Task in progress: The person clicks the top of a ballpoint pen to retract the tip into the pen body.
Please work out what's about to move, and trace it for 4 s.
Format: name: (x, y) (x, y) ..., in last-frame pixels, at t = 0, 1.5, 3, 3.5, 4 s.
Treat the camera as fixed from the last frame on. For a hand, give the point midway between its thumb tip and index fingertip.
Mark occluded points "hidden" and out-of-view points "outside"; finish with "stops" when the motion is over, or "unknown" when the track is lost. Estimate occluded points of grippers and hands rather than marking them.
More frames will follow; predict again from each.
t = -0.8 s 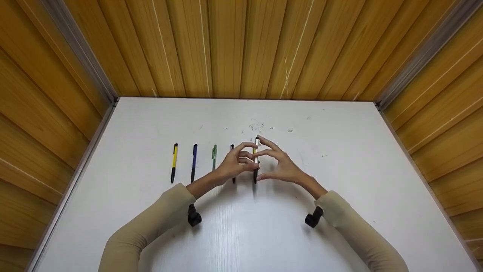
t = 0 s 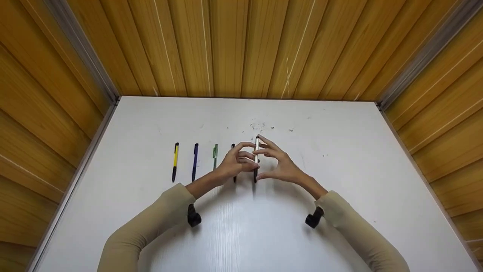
right hand: (259, 168) (262, 167) (264, 168) (269, 166) (275, 163)

